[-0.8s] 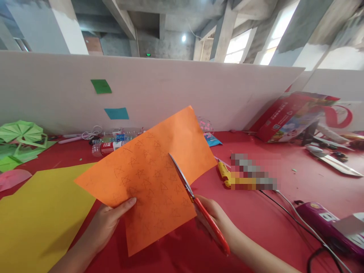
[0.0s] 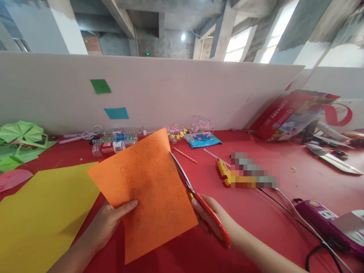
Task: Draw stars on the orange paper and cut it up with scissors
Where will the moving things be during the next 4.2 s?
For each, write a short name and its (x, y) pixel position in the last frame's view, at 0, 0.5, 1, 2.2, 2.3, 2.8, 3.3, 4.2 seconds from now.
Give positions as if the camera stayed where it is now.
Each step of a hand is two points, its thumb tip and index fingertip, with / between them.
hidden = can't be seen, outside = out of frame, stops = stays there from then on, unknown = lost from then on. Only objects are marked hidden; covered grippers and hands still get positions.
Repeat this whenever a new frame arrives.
orange paper with drawn stars: (146, 193) (147, 193) (152, 194) (150, 212) (150, 212) (153, 213) (153, 212) (147, 220)
red-handled scissors: (198, 198) (197, 200) (192, 210) stops
left hand: (137, 197)/(141, 192) (133, 196)/(138, 190) (131, 160)/(132, 149) (158, 150)/(162, 151) (161, 152)/(164, 155) (162, 154)/(167, 153) (156, 171)/(168, 152) (157, 177)/(169, 143)
right hand: (187, 196)/(199, 216) (186, 199)/(198, 216) (179, 214)/(196, 225) (184, 215)/(200, 230) (182, 214)/(200, 229) (180, 212)/(197, 227) (181, 212)/(196, 225) (181, 211)/(192, 228)

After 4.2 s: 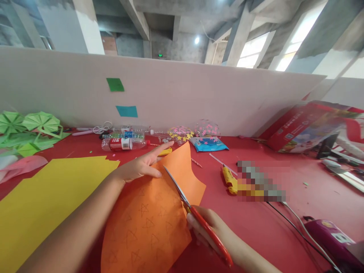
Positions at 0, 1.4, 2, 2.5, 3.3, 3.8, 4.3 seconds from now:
orange paper with drawn stars: (150, 216) (151, 218) (142, 222) (137, 219) (178, 197) (170, 196) (164, 222)
red-handled scissors: (194, 212) (195, 213) (202, 199) (205, 190) (224, 178) (219, 181) (219, 180)
left hand: (162, 175)/(176, 144) (164, 184)/(181, 161) (149, 179)/(167, 164) (148, 177)/(162, 161) (159, 184)/(161, 179) (156, 189)/(155, 190) (147, 186)/(157, 185)
right hand: (183, 212)/(193, 230) (183, 211)/(196, 230) (189, 199)/(199, 215) (190, 196)/(201, 202) (200, 188)/(208, 186) (197, 191)/(205, 191) (201, 186)/(208, 192)

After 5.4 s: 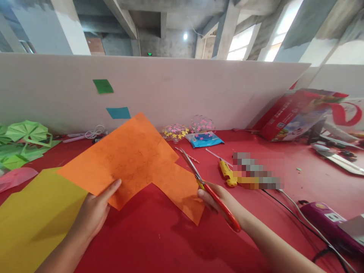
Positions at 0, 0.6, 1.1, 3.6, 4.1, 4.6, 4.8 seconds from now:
orange paper with drawn stars: (122, 159) (117, 160) (123, 163) hidden (126, 165) (129, 168) (130, 168)
red-handled scissors: (206, 187) (204, 198) (203, 198) stops
left hand: (124, 186)/(126, 175) (118, 184)/(119, 184) (122, 183)/(122, 185) unknown
right hand: (193, 195)/(207, 202) (190, 205)/(209, 214) (191, 200)/(205, 217) (188, 205)/(204, 219) (186, 203)/(202, 218) (188, 203)/(202, 222) (187, 200)/(201, 222)

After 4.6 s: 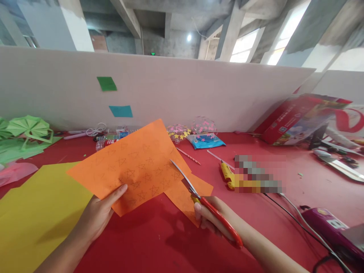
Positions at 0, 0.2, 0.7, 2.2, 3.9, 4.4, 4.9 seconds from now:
orange paper with drawn stars: (131, 166) (132, 167) (133, 169) (143, 177) hidden (149, 184) (145, 182)
right hand: (190, 204)/(203, 224) (189, 202)/(203, 224) (187, 204)/(201, 224) (189, 201)/(201, 223) (195, 213)/(204, 222) (198, 216)/(201, 219) (189, 203)/(203, 217)

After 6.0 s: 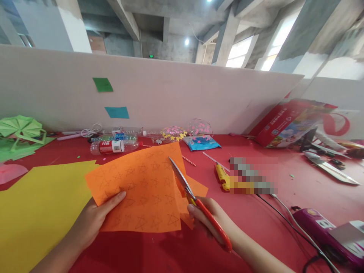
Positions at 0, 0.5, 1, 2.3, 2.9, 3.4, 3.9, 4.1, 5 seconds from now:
orange paper with drawn stars: (140, 190) (140, 191) (138, 193) (148, 200) (154, 204) (154, 205) (130, 178) (119, 171) (101, 164)
red-handled scissors: (198, 202) (198, 201) (197, 202) (199, 206) (199, 203) (199, 202) (198, 203) (196, 210) (194, 210)
left hand: (125, 191)/(125, 189) (123, 192)/(123, 187) (122, 193)/(124, 192) (131, 201)/(133, 196) (134, 207)/(135, 205) (135, 202)/(140, 202) (123, 189)/(124, 192) (112, 182)/(115, 178) (104, 179)/(102, 175)
right hand: (182, 205)/(196, 221) (182, 203)/(195, 218) (181, 206)/(197, 222) (186, 213)/(200, 228) (187, 208)/(197, 222) (186, 204)/(195, 218) (184, 205)/(194, 219) (181, 214)/(198, 223) (179, 219)/(196, 225)

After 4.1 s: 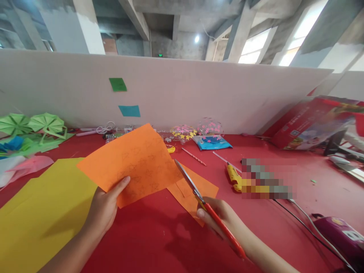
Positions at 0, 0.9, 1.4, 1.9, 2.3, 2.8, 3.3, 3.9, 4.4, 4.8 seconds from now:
orange paper with drawn stars: (133, 165) (117, 158) (120, 161) (122, 161) (123, 162) (123, 162) (124, 163) (130, 167) (133, 169) (136, 171)
left hand: (127, 175)/(129, 171) (120, 172)/(117, 168) (125, 175)/(122, 171) (128, 179)/(121, 178) (131, 180)/(123, 179) (127, 177)/(121, 172) (130, 180)/(122, 177) (134, 184)/(128, 183) unknown
right hand: (192, 210)/(209, 221) (190, 215)/(206, 222) (191, 215)/(207, 224) (190, 215)/(208, 225) (189, 212)/(206, 226) (190, 214)/(208, 227) (189, 215)/(207, 229) (190, 217)/(208, 230) (189, 214)/(207, 228) (189, 213)/(205, 228)

